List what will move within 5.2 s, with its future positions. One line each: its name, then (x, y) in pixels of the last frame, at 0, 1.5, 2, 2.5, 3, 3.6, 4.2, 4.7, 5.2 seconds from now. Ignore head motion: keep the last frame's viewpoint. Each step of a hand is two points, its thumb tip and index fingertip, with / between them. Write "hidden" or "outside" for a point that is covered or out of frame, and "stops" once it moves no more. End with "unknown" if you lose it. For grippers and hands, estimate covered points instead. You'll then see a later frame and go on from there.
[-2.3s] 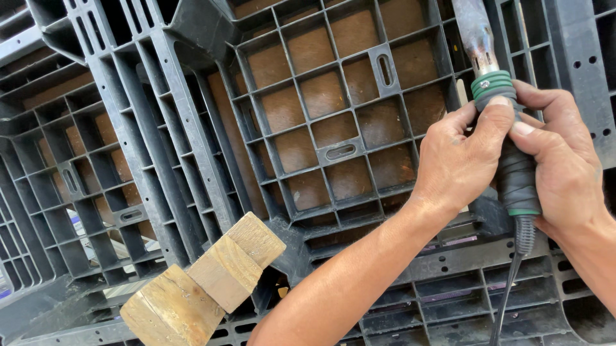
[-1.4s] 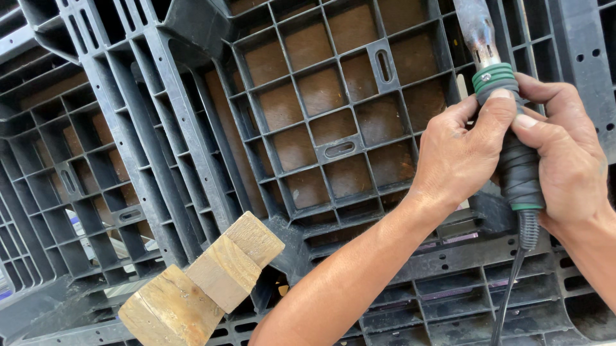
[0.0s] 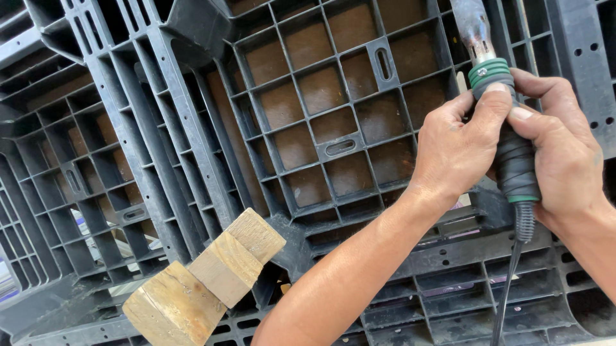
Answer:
soldering iron with green, black-taped handle: (492, 78) (485, 76) (486, 74) (480, 78) stops
left hand: (502, 88)/(507, 103) (496, 88)/(499, 106) (498, 86)/(499, 100) (492, 88)/(494, 105) (493, 86)/(496, 110) (493, 85)/(493, 104) (492, 88)/(497, 113) stops
right hand: (520, 112)/(505, 79) (512, 110)/(502, 77) (515, 106)/(503, 74) (510, 109)/(498, 78) (509, 109)/(495, 76) (506, 107)/(497, 75) (506, 108)/(493, 76) (506, 106)/(492, 75) (511, 105)/(493, 77)

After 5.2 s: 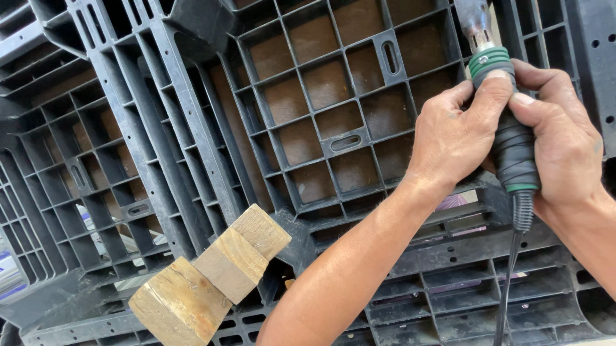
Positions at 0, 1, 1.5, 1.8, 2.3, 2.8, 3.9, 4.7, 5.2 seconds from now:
left hand: (506, 77)/(507, 106) (505, 76)/(506, 111) (507, 71)/(512, 90) (501, 74)/(507, 105) (502, 72)/(509, 103) (504, 75)/(510, 110) (501, 70)/(507, 93) (500, 72)/(502, 105) (499, 74)/(501, 102)
right hand: (523, 98)/(505, 70) (522, 98)/(503, 68) (524, 91)/(509, 62) (518, 94)/(507, 69) (524, 90)/(509, 66) (526, 92)/(508, 66) (522, 78)/(505, 58) (519, 85)/(500, 66) (520, 84)/(502, 66)

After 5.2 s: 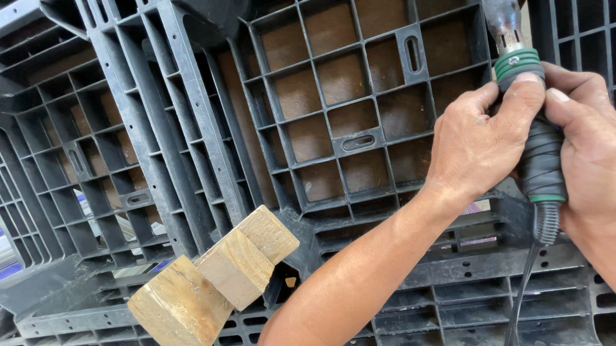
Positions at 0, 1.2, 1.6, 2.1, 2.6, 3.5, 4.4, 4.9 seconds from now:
left hand: (535, 82)/(528, 111) (535, 82)/(528, 115) (536, 78)/(529, 112) (537, 74)/(527, 111) (537, 75)/(530, 96) (539, 77)/(531, 119) (526, 81)/(522, 124) (537, 86)/(526, 134)
right hand: (555, 95)/(534, 73) (559, 93)/(531, 72) (559, 88)/(532, 70) (561, 89)/(534, 66) (558, 89)/(533, 66) (561, 89)/(536, 68) (544, 102)/(530, 75) (553, 106)/(536, 77)

